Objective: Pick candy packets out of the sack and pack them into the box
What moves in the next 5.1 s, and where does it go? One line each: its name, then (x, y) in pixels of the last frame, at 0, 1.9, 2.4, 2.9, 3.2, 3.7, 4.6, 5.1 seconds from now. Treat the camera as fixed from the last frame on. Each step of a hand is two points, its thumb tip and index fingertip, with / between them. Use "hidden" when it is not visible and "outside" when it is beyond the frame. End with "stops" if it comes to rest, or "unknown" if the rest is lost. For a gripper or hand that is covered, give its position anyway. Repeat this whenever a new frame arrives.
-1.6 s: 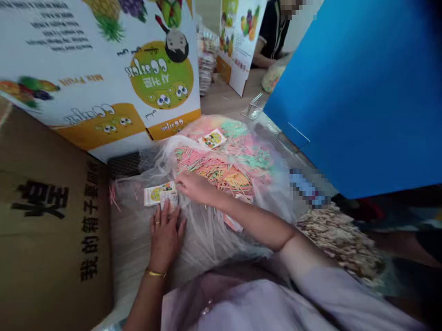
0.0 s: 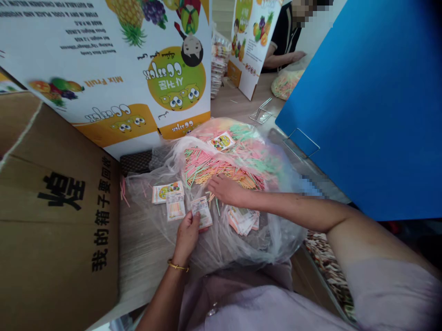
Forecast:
small printed candy packet: (201, 212) (196, 193) (205, 193) (204, 192) (206, 193) (205, 195) (204, 199) (205, 201)
bunch of colorful candy sticks: hidden (202, 188) (216, 166) (212, 182) (210, 177) (209, 188) (209, 180) (204, 189)
left hand: (201, 211)/(203, 210) (197, 197)/(199, 197) (199, 201)/(202, 196) (198, 201)/(199, 196) (200, 202)/(201, 198) (201, 202)/(201, 199) stops
right hand: (213, 192)/(210, 190) (201, 193)/(200, 189) (212, 155)/(215, 173) (207, 184)/(207, 186) (209, 183)/(206, 181) (205, 189)/(211, 197) (200, 181)/(196, 200) (197, 183)/(191, 193)

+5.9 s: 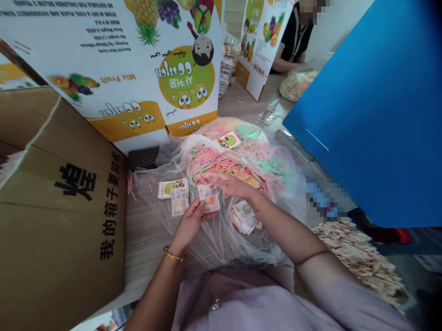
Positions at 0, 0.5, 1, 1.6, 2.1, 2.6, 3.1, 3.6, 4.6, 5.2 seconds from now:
small printed candy packet: (209, 199) (205, 197) (197, 208) (178, 202) (177, 198) stops
small printed candy packet: hidden hidden hidden hidden (251, 197) (214, 210) (205, 211) (201, 209) (198, 194) (204, 193)
left hand: (206, 200)/(210, 197) (207, 202)/(209, 196) (198, 211)/(196, 204) (201, 217)/(191, 204) (197, 214)/(193, 207) (215, 211)/(216, 211) (205, 208)/(206, 206) (200, 206)/(202, 205) (201, 198)/(201, 199) (200, 200)/(202, 197)
right hand: (207, 177)/(195, 182) (204, 175)/(196, 176) (195, 200)/(195, 199) (235, 182)/(236, 186) (262, 195)/(260, 196) (223, 195)/(223, 196) (224, 180)/(222, 177) unknown

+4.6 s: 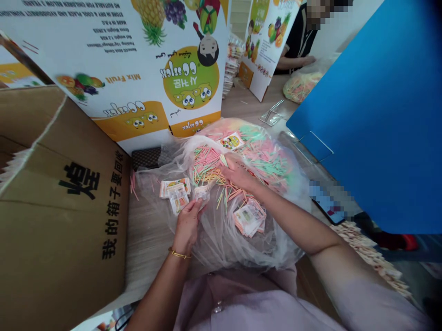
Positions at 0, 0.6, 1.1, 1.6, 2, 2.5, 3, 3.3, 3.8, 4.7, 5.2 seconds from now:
small printed candy packet: (201, 195) (206, 194) (208, 195) (211, 199) (215, 198) (205, 201) (183, 202) (181, 199) stops
small printed candy packet: hidden hidden hidden hidden hidden hidden hidden hidden (253, 205) (210, 207) (209, 210)
bunch of colorful candy sticks: hidden (225, 165) (218, 178) (211, 192) hidden hidden hidden hidden hidden hidden hidden
left hand: (203, 199)/(203, 199) (203, 201)/(204, 198) (205, 202)/(208, 197) (205, 200)/(209, 197) (214, 204)/(216, 200) (208, 205)/(208, 199) (183, 224)/(179, 215) (202, 227)/(197, 213) (209, 214)/(209, 206) (211, 208)/(212, 205) (210, 210)/(212, 207)

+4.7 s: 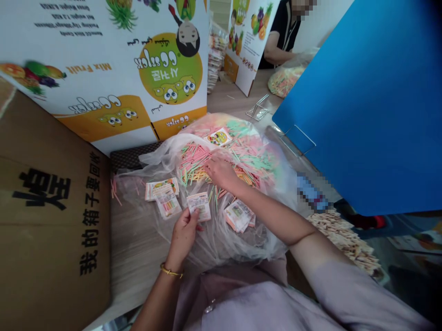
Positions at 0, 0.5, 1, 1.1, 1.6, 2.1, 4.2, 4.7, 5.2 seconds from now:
small printed candy packet: (199, 207) (198, 210) (199, 210) (199, 211) (194, 209) (192, 209) (185, 210) (189, 198) (185, 194)
bunch of colorful candy sticks: hidden hidden hidden hidden (220, 147) hidden hidden (211, 153) (211, 155)
left hand: (200, 208)/(202, 205) (199, 211)/(202, 207) (199, 212)/(202, 211) (199, 211)/(203, 211) (194, 210)/(196, 208) (190, 209)/(193, 207) (181, 212)/(186, 210) (184, 202)/(187, 200) (187, 199)/(186, 200)
right hand: (204, 169)/(206, 169) (201, 170)/(195, 167) (189, 175)/(185, 173) (190, 174)/(185, 171) (214, 144)/(209, 152) (201, 165)/(197, 164) unknown

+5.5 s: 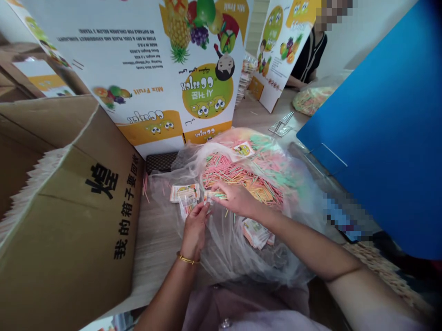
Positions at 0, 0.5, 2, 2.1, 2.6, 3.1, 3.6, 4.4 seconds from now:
small printed candy packet: (209, 198) (217, 199) (217, 204) (216, 202) (209, 202) (211, 202) (217, 206) (212, 209)
bunch of colorful candy sticks: (216, 194) (238, 164) (235, 169) (235, 168) (219, 191) (236, 176) (226, 181) hidden
left hand: (211, 203)/(209, 202) (212, 206)/(213, 204) (214, 206)/(216, 204) (213, 207)/(214, 205) (213, 206)/(210, 200) (211, 207)/(212, 202) (212, 210)/(216, 208) (214, 218)/(213, 207)
right hand: (212, 198)/(211, 192) (230, 159)/(232, 178) (222, 166)/(215, 175) (223, 164)/(222, 177) (209, 200)/(213, 196) (225, 170)/(225, 190) (220, 170)/(203, 182) (211, 205)/(206, 194)

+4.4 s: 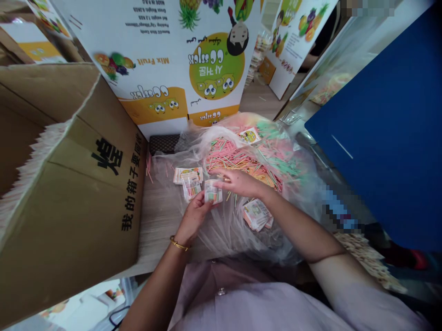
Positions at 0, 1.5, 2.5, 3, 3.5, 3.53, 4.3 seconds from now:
small printed candy packet: (213, 191) (190, 191) stops
small printed candy packet: hidden (263, 197) (211, 202) (209, 204) (203, 193) (203, 192) (213, 187)
bunch of colorful candy sticks: hidden hidden hidden hidden (233, 153) (232, 154) (233, 163)
left hand: (216, 199)/(215, 189) (219, 214)/(219, 202) (212, 200)/(214, 199) (201, 202)/(208, 199) (200, 193)/(202, 191) (201, 192)/(203, 191) (209, 192)/(212, 190)
right hand: (214, 186)/(209, 176) (274, 189)/(274, 195) (235, 170)/(233, 171) unknown

